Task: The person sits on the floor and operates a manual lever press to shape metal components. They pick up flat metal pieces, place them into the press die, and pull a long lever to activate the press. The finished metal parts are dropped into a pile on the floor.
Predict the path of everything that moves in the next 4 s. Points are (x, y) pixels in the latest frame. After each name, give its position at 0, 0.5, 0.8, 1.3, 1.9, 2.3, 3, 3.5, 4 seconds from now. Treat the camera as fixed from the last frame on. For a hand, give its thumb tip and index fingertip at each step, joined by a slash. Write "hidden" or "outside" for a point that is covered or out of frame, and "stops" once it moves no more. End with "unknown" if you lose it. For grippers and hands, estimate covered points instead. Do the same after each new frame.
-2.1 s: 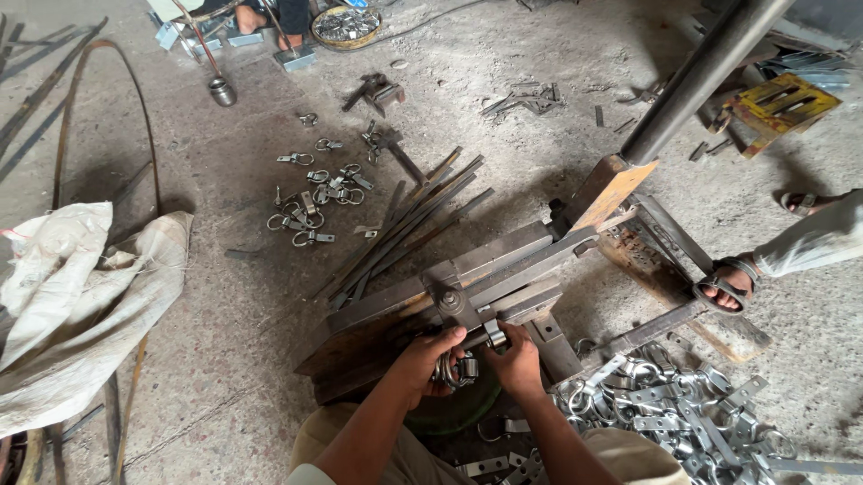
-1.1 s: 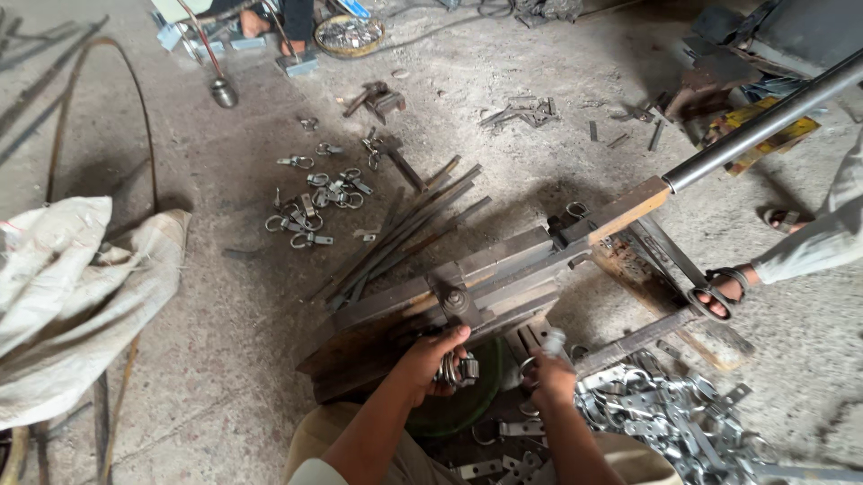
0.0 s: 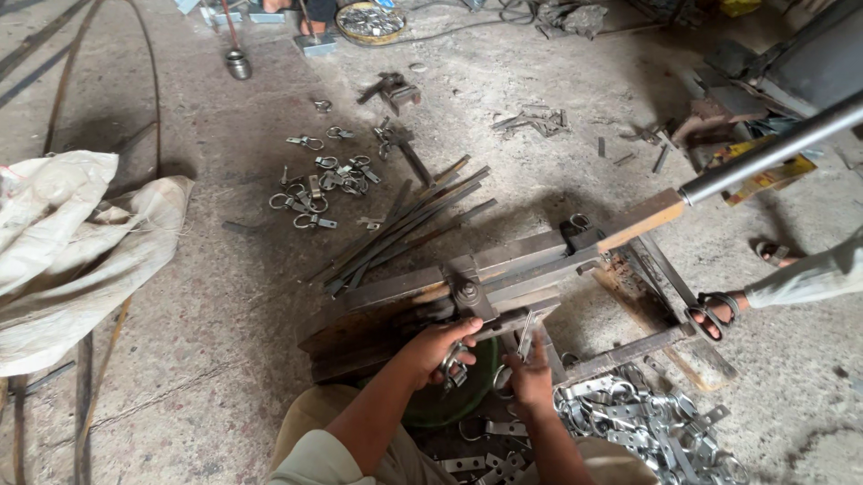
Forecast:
metal ring clamp: (520, 345) (520, 335) (499, 342) (499, 339) (505, 343) (523, 335) (500, 328) (494, 337) (497, 335)
right hand: (508, 360)/(532, 336) (506, 362)/(525, 330) (490, 367)/(502, 341) (489, 366)/(505, 334) (496, 364)/(508, 336) (513, 357)/(535, 335) (492, 345)/(507, 321) stops

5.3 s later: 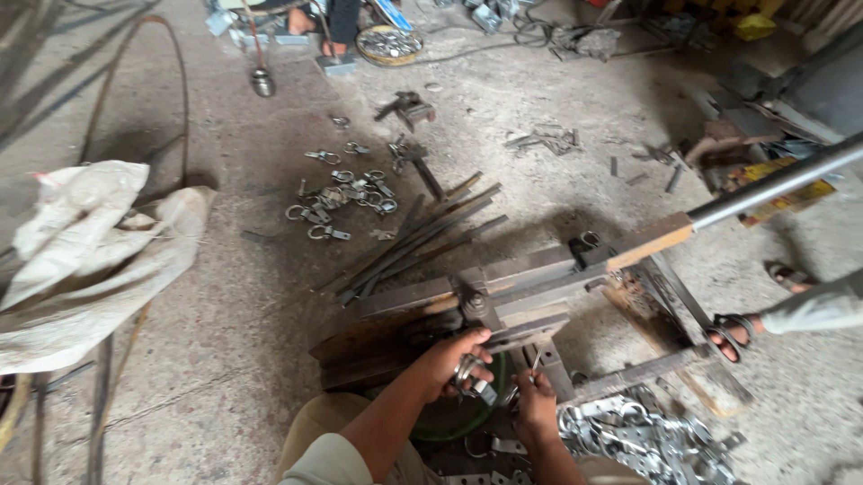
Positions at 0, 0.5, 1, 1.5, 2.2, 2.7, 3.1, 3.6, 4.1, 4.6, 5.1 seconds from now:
metal ring clamp: (531, 373) (529, 351) (510, 356) (509, 357) (549, 344) (523, 337) (505, 349) (506, 349) (509, 348) (508, 348) (516, 354)
right hand: (520, 368)/(518, 369) (516, 375)/(540, 344) (496, 382)/(518, 349) (494, 382)/(517, 348) (532, 365)/(560, 352) (507, 354)/(531, 336) (495, 362)/(513, 338) (494, 360)/(513, 337) (496, 358)/(514, 335) (496, 357)/(513, 335) (503, 373)/(525, 354)

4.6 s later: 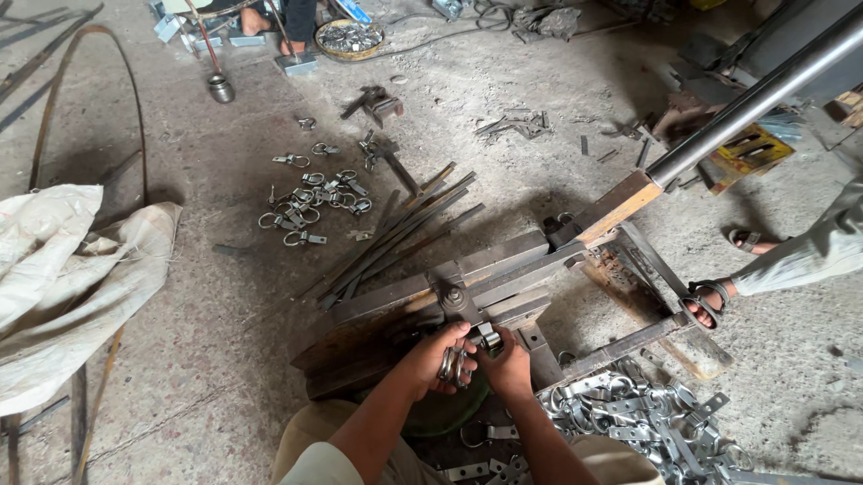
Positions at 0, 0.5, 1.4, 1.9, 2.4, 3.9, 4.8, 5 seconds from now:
metal ring clamp: hidden hidden hidden (528, 337) (497, 343) (528, 334) (489, 339) (489, 339)
right hand: (478, 349)/(493, 325) (487, 363)/(508, 342) (494, 348)/(465, 364) (516, 370)/(543, 337) (491, 373)/(508, 340) (523, 357)/(541, 335) (485, 353)/(497, 328) (484, 353)/(496, 328)

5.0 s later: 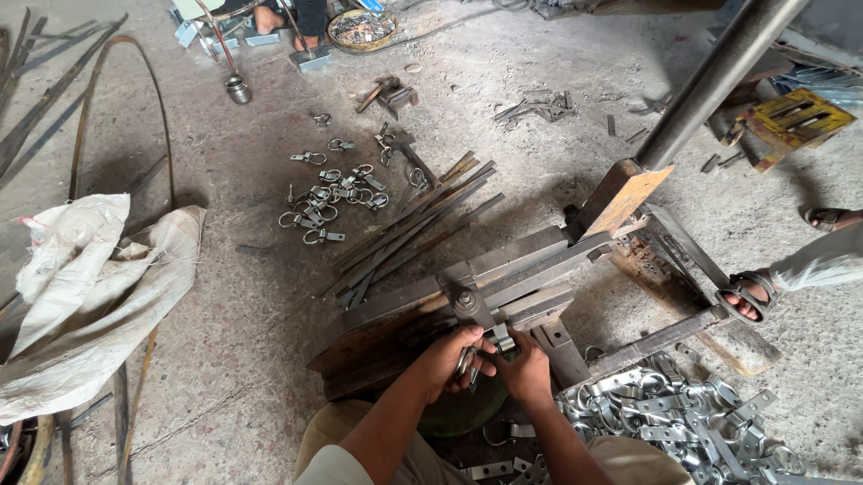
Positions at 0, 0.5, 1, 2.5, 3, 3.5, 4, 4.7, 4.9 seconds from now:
metal ring clamp: (503, 339) (507, 339) (574, 224) hidden hidden hidden hidden hidden hidden
metal ring clamp: hidden hidden hidden (507, 350) (504, 352) (520, 344) (540, 326) (506, 340) (505, 339)
right hand: (497, 354)/(510, 328) (502, 354)/(513, 327) (582, 328)/(603, 292) (501, 378)/(518, 342) (498, 381)/(513, 342) (511, 370)/(531, 339) (527, 344)/(547, 327) (494, 353)/(511, 330) (494, 353)/(510, 330)

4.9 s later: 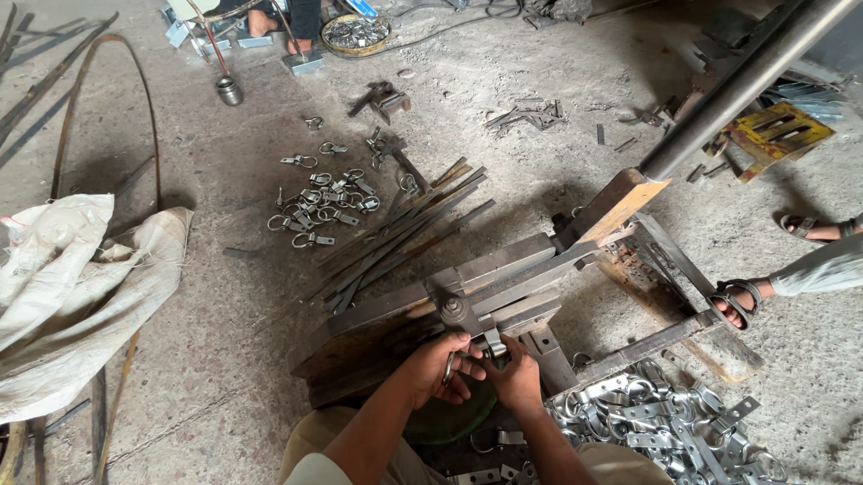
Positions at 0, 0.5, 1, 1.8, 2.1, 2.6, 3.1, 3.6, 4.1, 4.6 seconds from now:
metal ring clamp: (495, 345) (542, 354) (441, 67) hidden hidden hidden hidden hidden hidden hidden
metal ring clamp: (448, 370) (448, 372) (459, 372) (538, 326) (513, 342) (493, 356) (492, 354) (519, 345) (518, 332) (497, 343)
left hand: (463, 336)/(476, 357) (465, 336)/(476, 358) (475, 336)/(485, 363) (462, 305)/(437, 296) (461, 319)/(444, 255) (470, 317)/(447, 257) stops
right hand: (483, 358)/(499, 336) (523, 357)/(528, 359) (550, 331)/(544, 323) (517, 365)/(545, 335) (502, 375)/(524, 339) (485, 381)/(498, 353) (483, 377)/(497, 345) (508, 375)/(528, 347) (501, 350)/(521, 329) (481, 359)/(501, 332)

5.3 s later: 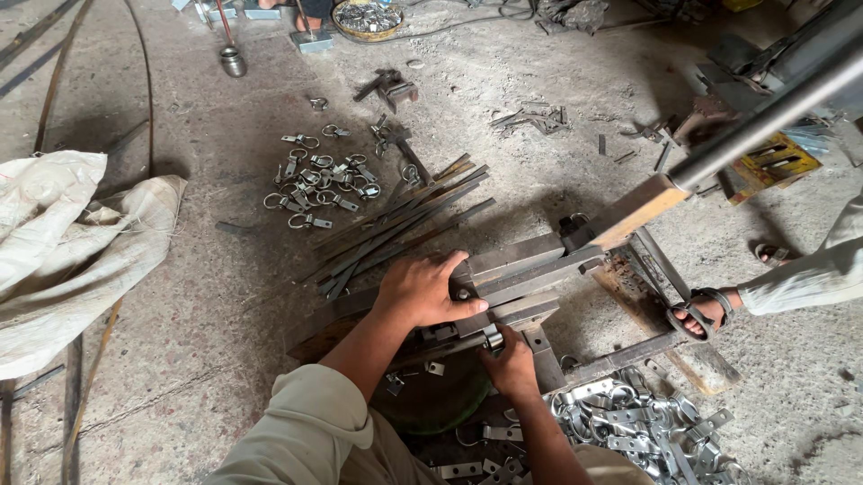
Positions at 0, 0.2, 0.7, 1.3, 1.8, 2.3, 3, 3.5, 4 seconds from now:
metal ring clamp: (494, 337) (496, 336) (496, 337) (496, 152) hidden hidden hidden hidden hidden
bunch of metal ring clamps: hidden hidden hidden hidden hidden hidden hidden (558, 439) outside
left hand: (481, 309)/(462, 253) (482, 309)/(461, 252) (482, 310)/(461, 252) (484, 304)/(462, 243) (507, 380)/(504, 371) (488, 457)/(481, 438) (490, 452)/(487, 440) (566, 430)/(569, 424) (560, 469)/(560, 478)
right hand: (479, 350)/(497, 324) (480, 348)/(498, 324) (482, 349)/(499, 330) (577, 278)/(590, 254) (593, 445)/(594, 435) outside outside (602, 482)/(628, 444) outside/(582, 478)

